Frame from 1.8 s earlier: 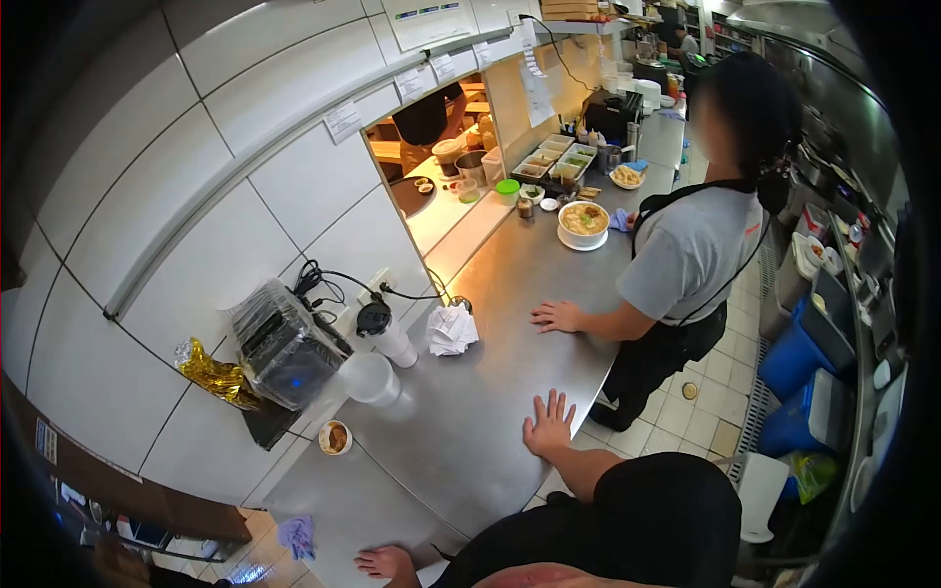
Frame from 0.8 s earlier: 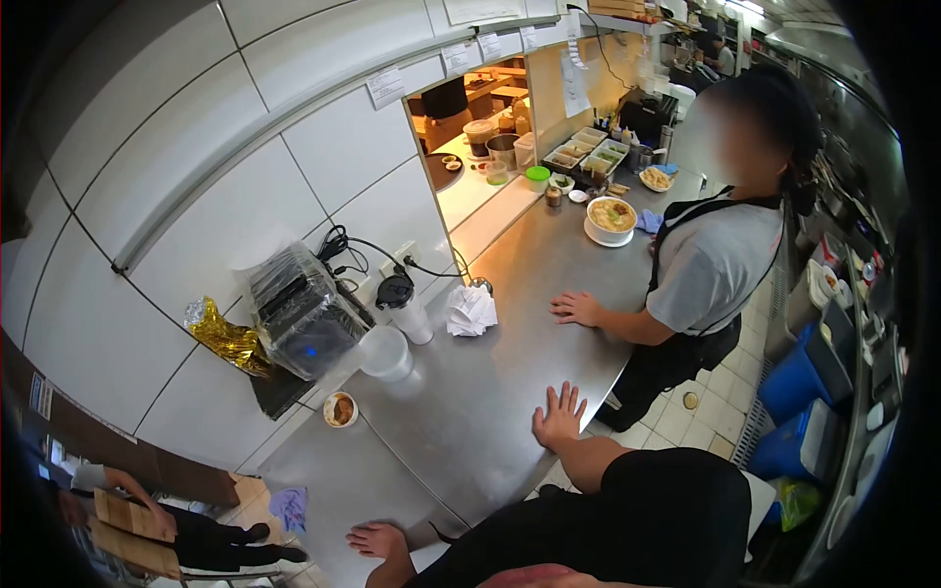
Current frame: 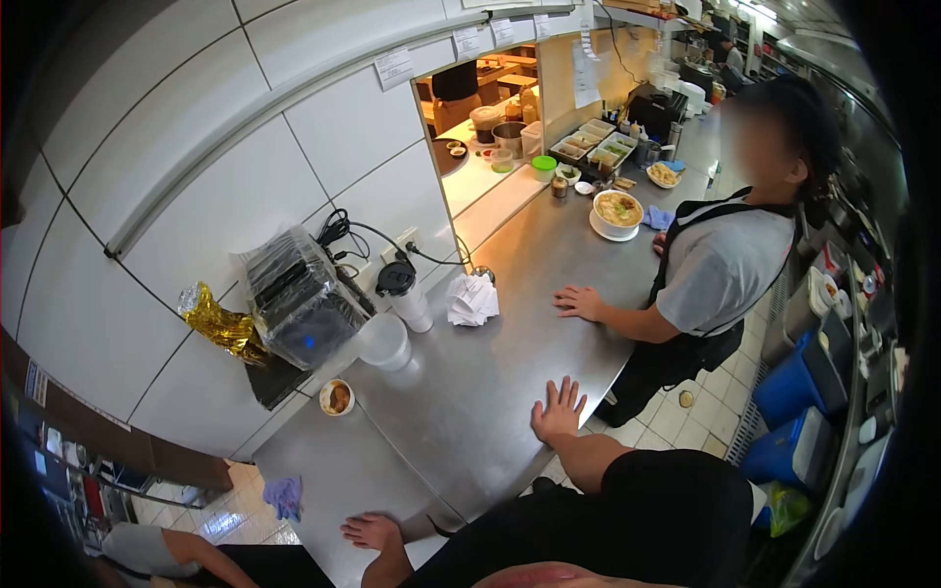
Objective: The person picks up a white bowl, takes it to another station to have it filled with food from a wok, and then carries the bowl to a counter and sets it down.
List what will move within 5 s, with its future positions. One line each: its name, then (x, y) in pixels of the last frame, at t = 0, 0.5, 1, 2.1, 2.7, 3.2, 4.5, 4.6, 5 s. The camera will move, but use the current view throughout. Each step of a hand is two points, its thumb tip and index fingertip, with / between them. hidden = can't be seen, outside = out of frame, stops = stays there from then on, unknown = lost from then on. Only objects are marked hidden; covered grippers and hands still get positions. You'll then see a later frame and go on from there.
white paper order ticket: (394, 68) (394, 68) (394, 68) (394, 68) (394, 68) (526, 382) (472, 493) (478, 500) (463, 497)
left hand: (362, 515)/(346, 521) (361, 515)/(345, 521) (362, 516)/(345, 521) (362, 515)/(345, 521) (361, 516)/(345, 521) (362, 514)/(345, 519) (423, 491)/(426, 479) (466, 493)/(470, 484) (455, 504)/(457, 499)
right hand: (539, 405)/(554, 383) (539, 405)/(554, 382) (539, 405)/(554, 382) (540, 405)/(556, 384) (542, 414)/(544, 409) (515, 398)/(512, 401) (475, 483)/(471, 481) (479, 491)/(475, 488) (468, 484)/(462, 481)

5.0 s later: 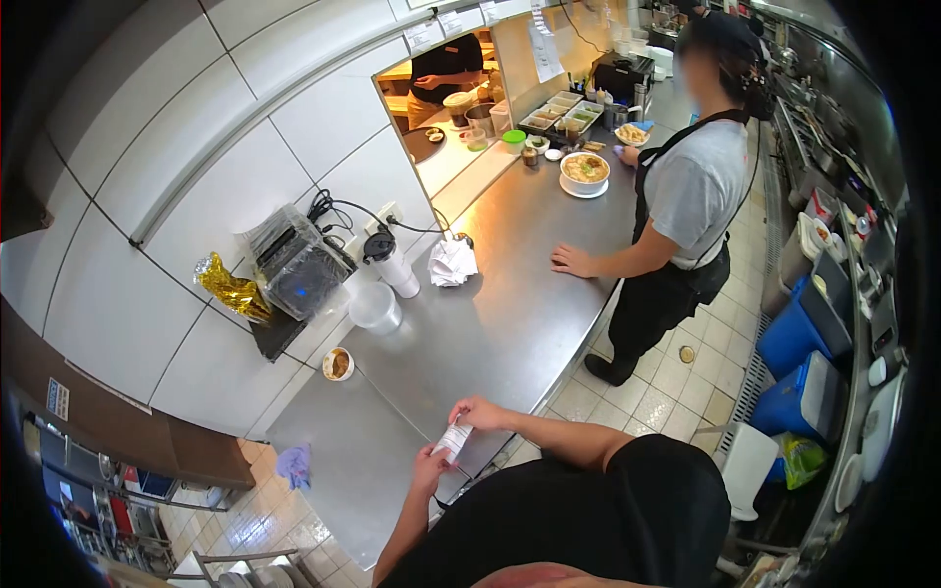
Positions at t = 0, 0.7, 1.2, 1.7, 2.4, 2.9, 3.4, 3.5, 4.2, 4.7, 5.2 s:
white paper order ticket: (453, 441) (446, 468) (417, 446) (379, 430) stops
left hand: (446, 449)/(448, 445) (433, 469)/(437, 468) (408, 460)/(410, 455) (384, 449)/(372, 431) (390, 452)/(377, 439) stops
right hand: (455, 426)/(450, 424) (452, 459)/(443, 465) (461, 386)/(467, 396) (484, 394)/(493, 396) stops

